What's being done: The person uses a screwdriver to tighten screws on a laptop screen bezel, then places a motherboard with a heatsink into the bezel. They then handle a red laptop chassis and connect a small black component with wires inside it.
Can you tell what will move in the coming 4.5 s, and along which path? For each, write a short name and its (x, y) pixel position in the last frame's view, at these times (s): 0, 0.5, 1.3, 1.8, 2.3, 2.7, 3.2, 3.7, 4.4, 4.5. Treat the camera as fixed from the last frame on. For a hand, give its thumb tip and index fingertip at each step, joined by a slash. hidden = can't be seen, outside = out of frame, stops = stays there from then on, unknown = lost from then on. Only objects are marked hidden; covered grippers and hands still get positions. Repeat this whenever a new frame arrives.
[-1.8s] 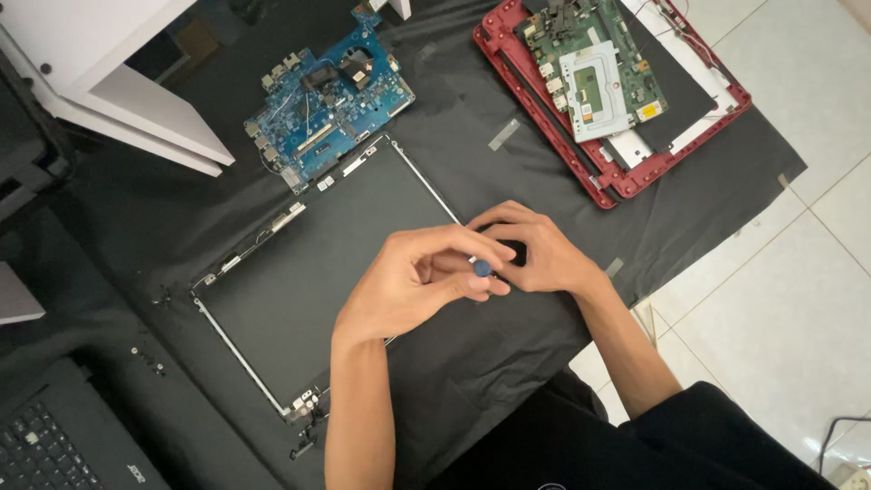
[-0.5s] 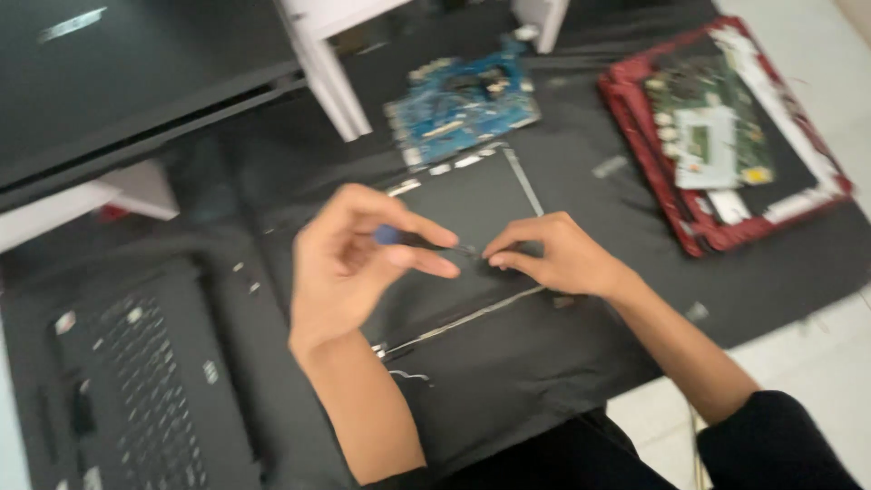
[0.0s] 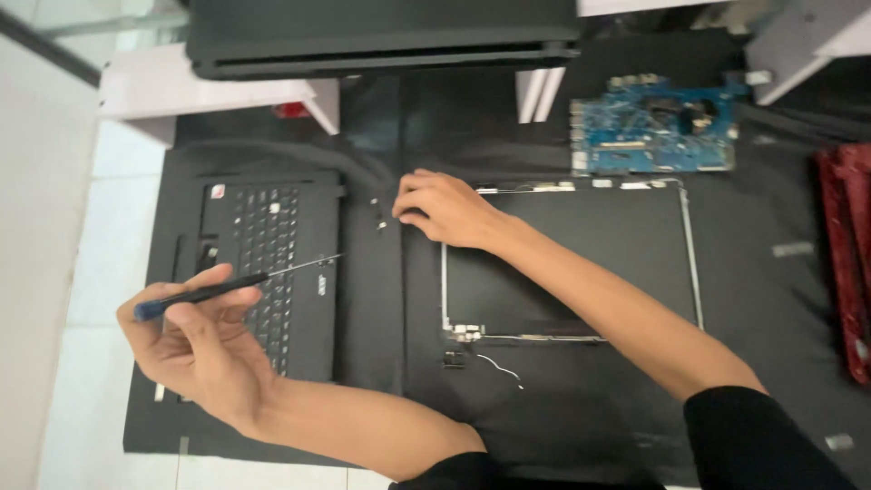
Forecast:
black precision screwdriver with blue cap: (234, 286) (300, 247) (798, 282) (815, 295) (823, 323) (817, 328) (810, 333) (790, 314) (787, 336) (779, 336)
left hand: (176, 298)/(182, 290) (233, 255)/(245, 238) (818, 267)/(778, 306) (841, 285)/(792, 320) (843, 308)/(793, 339) (799, 345)/(799, 349) (816, 320)/(809, 339) (797, 340)/(813, 325) (784, 334)/(795, 340) (782, 339)/(799, 335)
right hand: (403, 221)/(399, 215) (500, 231)/(482, 198) (704, 281)/(706, 250) (711, 283)/(715, 253) (709, 285)/(712, 251) stops

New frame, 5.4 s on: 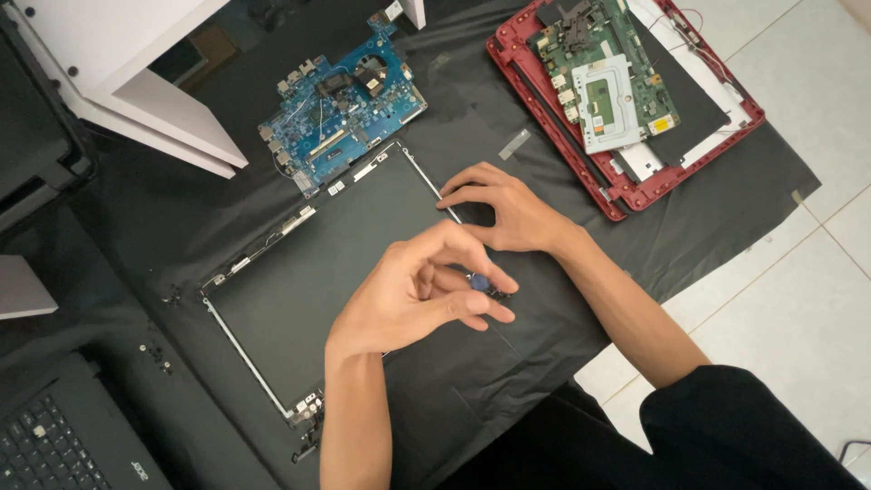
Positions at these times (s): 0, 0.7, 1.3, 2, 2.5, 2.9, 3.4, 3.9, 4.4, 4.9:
black precision screwdriver with blue cap: (480, 283) (476, 286) (452, 285) (168, 368) outside outside outside (172, 474) (185, 464) (196, 464)
left hand: (478, 292)/(488, 271) (475, 300)/(487, 277) (455, 294)/(463, 284) (99, 400)/(160, 341) outside outside outside (139, 482)/(191, 458) (148, 470)/(204, 444) (174, 466)/(221, 449)
right hand: (458, 234)/(443, 206) (458, 234)/(441, 207) (462, 236)/(442, 210) (420, 292)/(413, 287) (169, 389)/(164, 383) (171, 394)/(132, 378) (305, 413)/(279, 400) (320, 422)/(282, 401) (320, 420)/(284, 399) (325, 414)/(293, 395)

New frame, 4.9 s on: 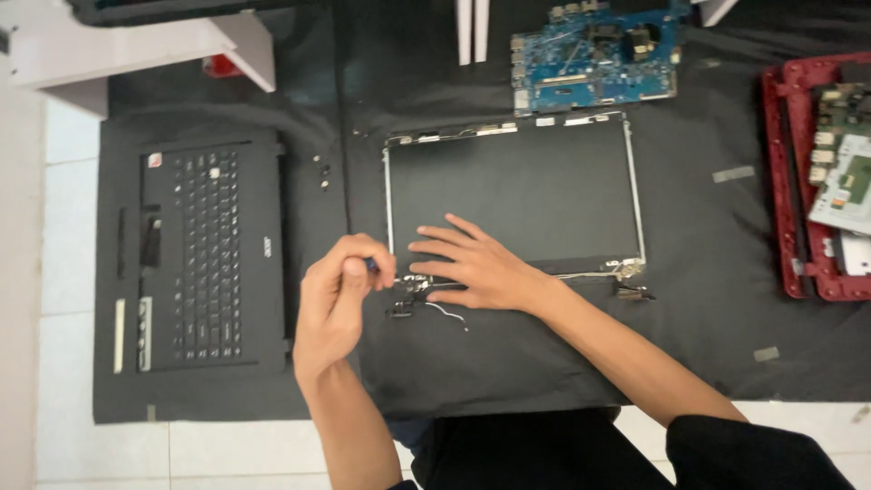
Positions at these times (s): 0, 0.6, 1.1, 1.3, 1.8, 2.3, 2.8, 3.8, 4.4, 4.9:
black precision screwdriver with blue cap: (373, 267) (399, 231) (408, 220) (426, 230) (422, 228) (412, 242) (402, 255) hidden (397, 234) (399, 237)
left hand: (365, 256)/(388, 268) (391, 205)/(409, 228) (400, 190)/(418, 220) (427, 207)/(431, 238) (423, 208)/(428, 240) (413, 277)/(419, 282) (407, 271)/(404, 262) (414, 212)/(430, 218) (396, 235)/(409, 231) (384, 221)/(412, 232)
right hand: (433, 301)/(416, 270) (443, 304)/(426, 273) (448, 300)/(432, 271) (447, 294)/(429, 263) (447, 293)/(431, 263) (448, 294)/(426, 264) (449, 291)/(432, 264) (457, 285)/(436, 263) stops

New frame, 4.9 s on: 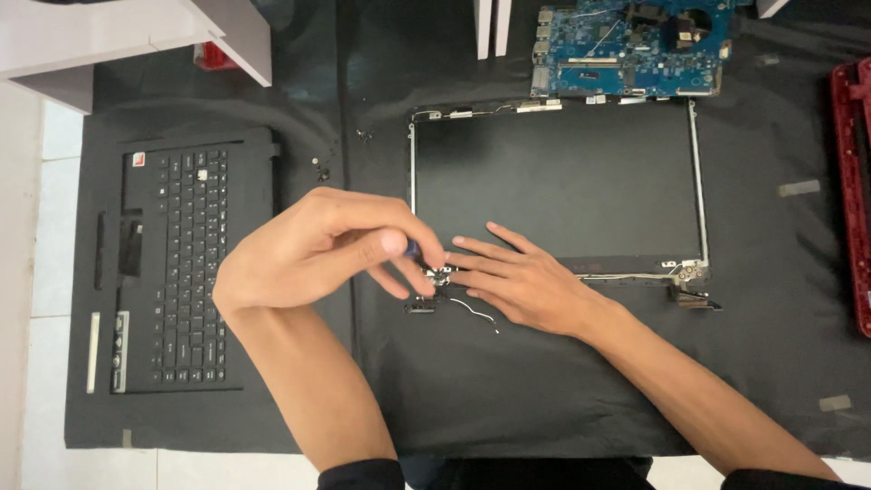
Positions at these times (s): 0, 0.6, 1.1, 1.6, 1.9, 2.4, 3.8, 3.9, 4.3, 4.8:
black precision screwdriver with blue cap: (415, 255) (422, 247) (414, 254) (426, 253) (425, 254) (417, 227) (206, 230) (276, 226) (411, 236) (421, 228)
left hand: (400, 236)/(430, 250) (413, 251)/(432, 241) (409, 253)/(430, 251) (412, 254)/(437, 241) (409, 251)/(440, 237) (396, 212)/(397, 197) (136, 211)/(147, 194) (213, 200)/(241, 181) (411, 228)/(424, 226) (429, 229)/(438, 229)
right hand: (473, 301)/(452, 278) (471, 301)/(450, 278) (474, 300)/(453, 278) (473, 301)/(452, 279) (475, 302)/(452, 280) (478, 291)/(470, 259) (411, 219)/(399, 202) (447, 250)/(438, 234) (473, 286)/(456, 261) (476, 287)/(459, 273)

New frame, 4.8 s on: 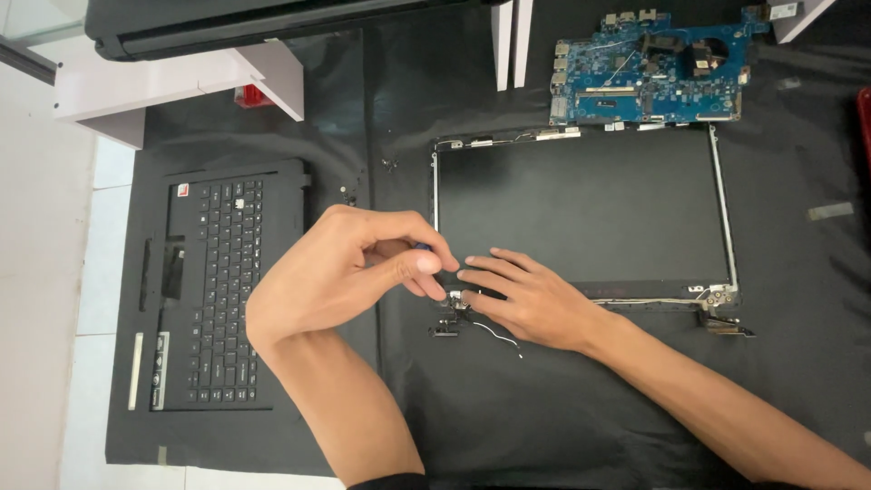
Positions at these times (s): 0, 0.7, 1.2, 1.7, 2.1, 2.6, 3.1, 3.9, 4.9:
black precision screwdriver with blue cap: (429, 257) (430, 272) (426, 273) (419, 276) (413, 278) (405, 282) (409, 272) (431, 306) (423, 293)
left hand: (436, 258)/(445, 258) (425, 254)/(434, 258) (415, 256)/(427, 257) (427, 297)/(441, 293) (440, 297)/(454, 290) (410, 292)/(423, 277) (413, 280)/(423, 266) (432, 321)/(464, 293) (428, 306)/(427, 305)

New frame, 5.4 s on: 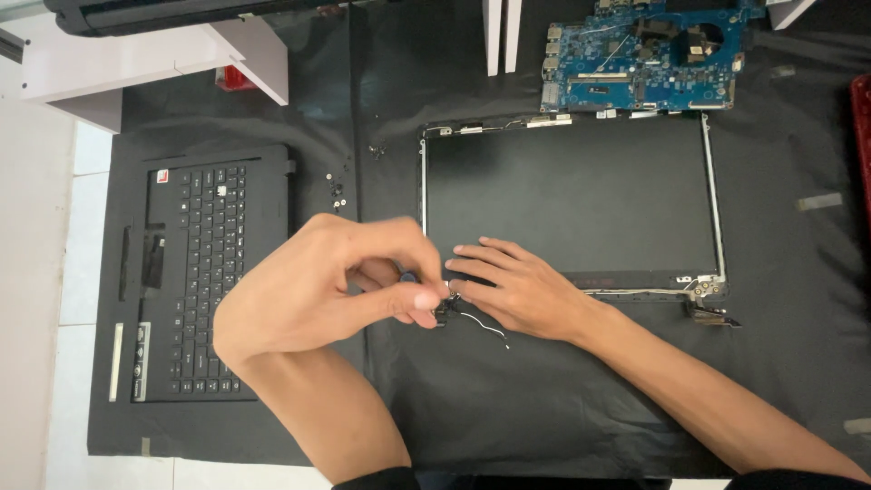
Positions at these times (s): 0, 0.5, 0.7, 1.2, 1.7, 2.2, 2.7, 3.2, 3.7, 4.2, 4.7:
black precision screwdriver with blue cap: (410, 279) (413, 288) (414, 291) hidden hidden hidden (403, 297) (407, 290) (410, 270) (396, 276) (142, 263)
left hand: (428, 299)/(424, 285) (415, 297)/(423, 283) (418, 305)/(432, 291) (416, 293)/(434, 286) (411, 288)/(438, 286) (417, 303)/(433, 298) (413, 320)/(412, 294) (418, 314)/(408, 288) (409, 289)/(383, 265) (395, 299)/(374, 272) (96, 268)/(77, 267)
right hand: (473, 305)/(457, 288) (474, 304)/(455, 287) (473, 306)/(456, 288) (474, 304)/(457, 287) (475, 305)/(456, 288) (474, 304)/(457, 287) (476, 304)/(456, 287) (475, 305)/(456, 288) (469, 301)/(461, 272) (477, 278)/(472, 269) (358, 234)/(352, 226)

